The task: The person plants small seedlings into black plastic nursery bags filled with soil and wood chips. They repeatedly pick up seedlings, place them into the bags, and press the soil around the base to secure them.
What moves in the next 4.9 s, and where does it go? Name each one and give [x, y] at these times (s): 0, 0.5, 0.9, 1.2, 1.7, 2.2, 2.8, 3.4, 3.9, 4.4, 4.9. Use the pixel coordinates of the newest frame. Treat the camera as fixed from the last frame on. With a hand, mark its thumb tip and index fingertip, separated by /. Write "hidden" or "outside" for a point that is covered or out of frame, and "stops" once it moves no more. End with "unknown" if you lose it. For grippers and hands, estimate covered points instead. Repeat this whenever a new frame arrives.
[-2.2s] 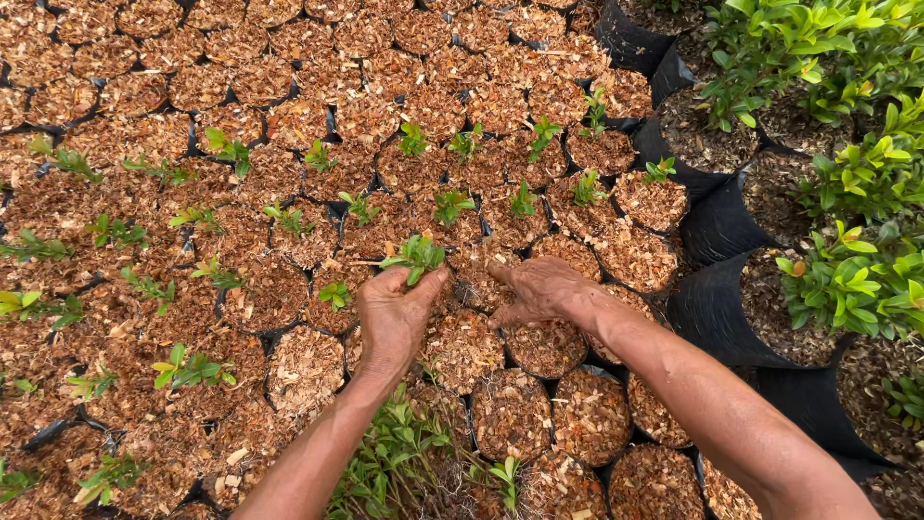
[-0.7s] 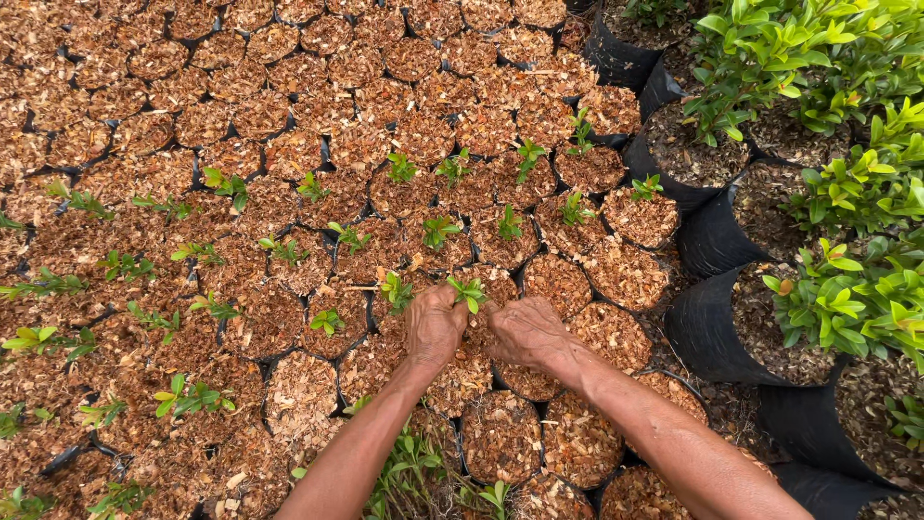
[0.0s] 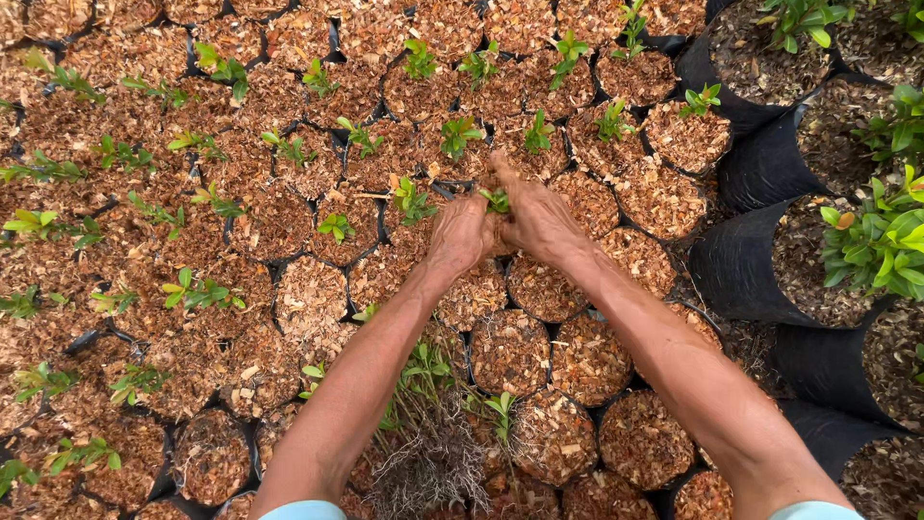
small green seedling: hidden hidden [384, 280] [354, 300] [409, 316] [423, 308] [399, 300] [433, 311] [394, 303] [478, 312] [493, 281]
small green seedling: [502, 415] [502, 415] [502, 415] [502, 415] [496, 428] [586, 393] [513, 365] [573, 403] stops
left hand: [488, 217]/[489, 227] [443, 346]/[442, 317] [410, 329]/[385, 275] [379, 349]/[372, 321] [422, 368]/[419, 341] [445, 358]/[431, 326] [421, 342]/[406, 315] [445, 360]/[435, 328] [418, 342]/[401, 313] [488, 340]/[478, 316] [519, 320]/[517, 309]
right hand: [512, 235]/[497, 164] [607, 260]/[599, 249] [530, 375]/[517, 371] [473, 430]/[468, 432] [558, 510]/[541, 496] [465, 435]/[480, 425] [530, 406]/[524, 392] [601, 459]/[584, 452] [528, 386]/[524, 369] [514, 392]/[507, 374] [553, 316]/[534, 294]

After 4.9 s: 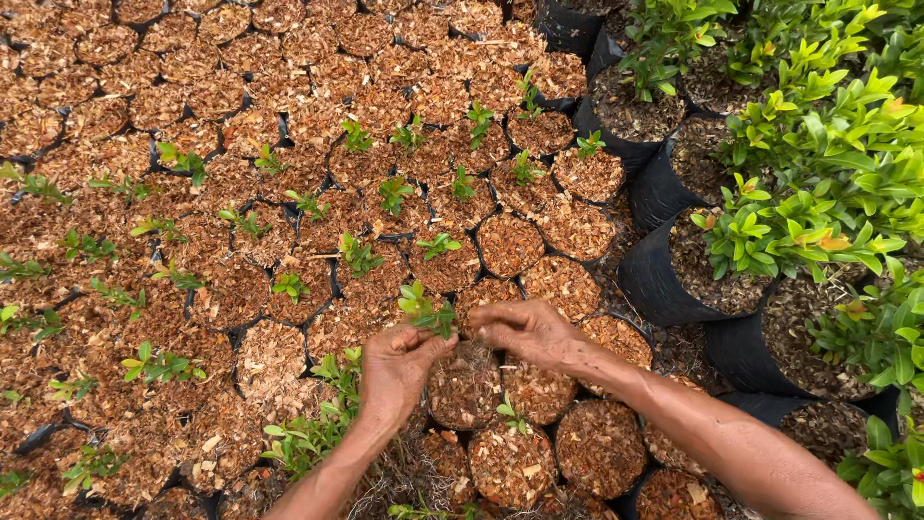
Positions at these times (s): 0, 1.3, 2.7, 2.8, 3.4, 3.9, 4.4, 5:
small green seedling: [429, 311] [448, 221] [513, 234] [506, 231] [521, 228] stops
small green seedling: [513, 416] [513, 416] [513, 416] [513, 416] [513, 416] [508, 323] [496, 229] [536, 169]
left hand: [455, 342]/[452, 332] [479, 224]/[467, 217] [491, 253]/[496, 254] [490, 255]/[500, 256] [501, 401]/[507, 380] [530, 381]/[539, 347] [534, 269]/[532, 254] [576, 193]/[571, 186]
right hand: [486, 335]/[469, 319] [508, 296]/[532, 268] [535, 241]/[524, 230] [525, 231]/[511, 220] [550, 263]/[539, 248] [561, 267]/[573, 215] [562, 273]/[584, 254] [573, 277]/[586, 268]

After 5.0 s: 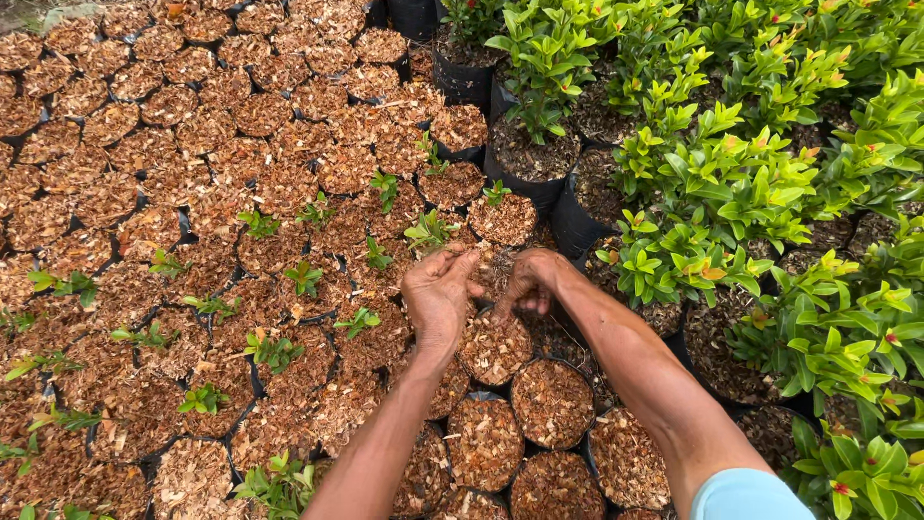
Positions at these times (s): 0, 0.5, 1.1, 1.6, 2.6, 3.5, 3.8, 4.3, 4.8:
small green seedling: [432, 235] [456, 265] [504, 249] stops
left hand: [475, 252]/[469, 246] [482, 273]/[483, 273] [490, 274]/[494, 284] [489, 275]/[493, 268] [366, 397]/[358, 434] outside outside outside outside
right hand: [506, 320]/[518, 309] [489, 315]/[512, 290] [497, 310]/[512, 253] [519, 279]/[521, 270] [519, 288]/[533, 263] outside outside/[177, 484] outside/[194, 470] [233, 492]/[226, 448]

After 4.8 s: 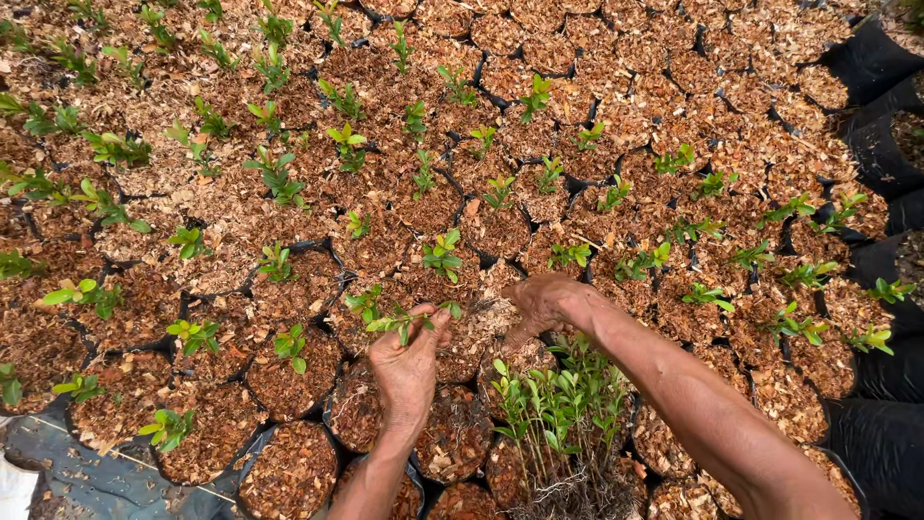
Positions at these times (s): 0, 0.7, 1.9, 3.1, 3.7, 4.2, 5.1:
small green seedling: [406, 319] [480, 307] [519, 289] [509, 296] stops
small green seedling: hidden hidden hidden hidden [442, 375] [481, 341] [552, 334]
bundle of bare-root seedlings: [562, 430] [562, 430] [562, 430] [676, 499] [665, 503] stops
left hand: [443, 319]/[438, 316] [481, 314]/[487, 318] [494, 305]/[504, 305] outside [480, 371]/[473, 365] [515, 339]/[507, 332] [560, 333]/[571, 315]
right hand: [511, 331]/[506, 293] [523, 350]/[540, 344] [536, 314]/[515, 254] outside/[738, 487] [581, 379]/[579, 322] [586, 379]/[580, 318] [575, 380]/[582, 345]

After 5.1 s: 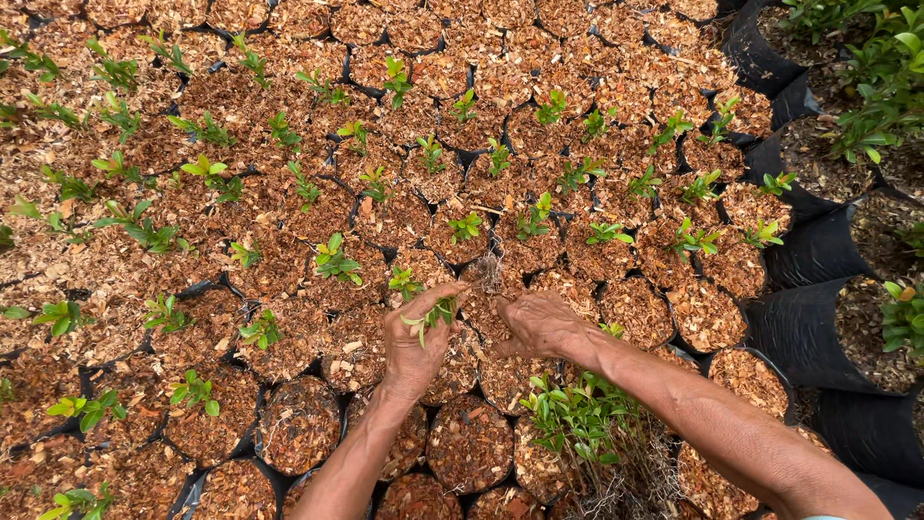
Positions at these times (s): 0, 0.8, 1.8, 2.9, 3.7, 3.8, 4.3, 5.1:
small green seedling: [437, 312] [494, 277] stops
small green seedling: hidden hidden hidden [418, 304] [494, 264] [497, 261] [507, 274] [513, 283]
left hand: [452, 308]/[457, 289] [482, 293]/[489, 297] [540, 427]/[537, 416] [472, 338]/[461, 313] [536, 286]/[538, 277] [538, 286]/[540, 278] [548, 291]/[547, 276] [549, 299]/[552, 291]
right hand: [500, 348]/[504, 312] [500, 346]/[503, 294] [649, 350]/[658, 361] [575, 347]/[563, 300] [562, 362]/[569, 313] [572, 356]/[573, 317] [572, 356]/[580, 337] [564, 358]/[585, 346]

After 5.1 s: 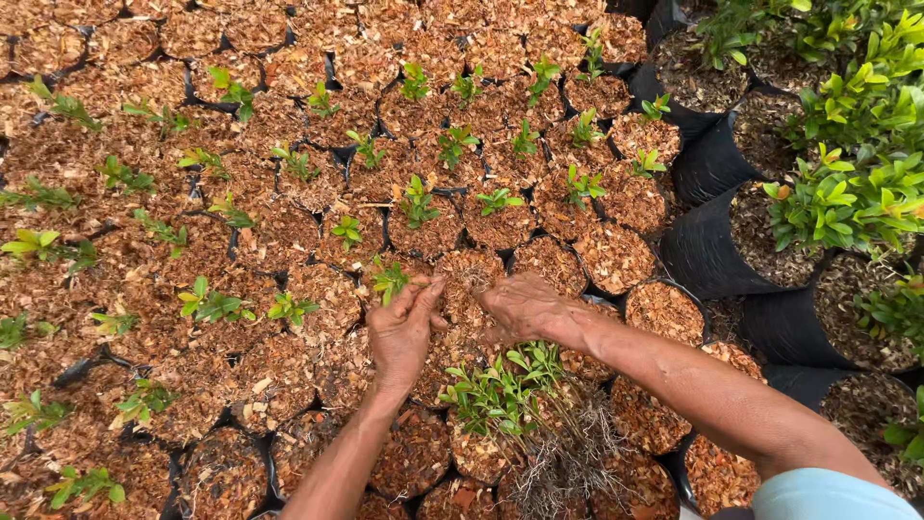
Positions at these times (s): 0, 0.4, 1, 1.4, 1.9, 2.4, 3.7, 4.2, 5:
small green seedling: [393, 280] [460, 255] [476, 267] stops
small green seedling: hidden hidden hidden hidden [611, 311] [443, 304] [525, 310] [542, 260] [572, 258]
left hand: [434, 287]/[438, 277] [470, 278]/[470, 286] [474, 293]/[483, 275] [466, 286]/[475, 272] [559, 421]/[555, 414] [487, 329]/[479, 312] [532, 300]/[545, 292] [531, 274]/[530, 283] [552, 258]/[553, 261]
right hand: [482, 336]/[501, 318] [492, 330]/[486, 290] [498, 286]/[504, 284] [499, 292]/[474, 276] [626, 383]/[621, 388] [569, 316]/[559, 270] [558, 322]/[574, 315] [569, 315]/[562, 260] [570, 263]/[555, 200]

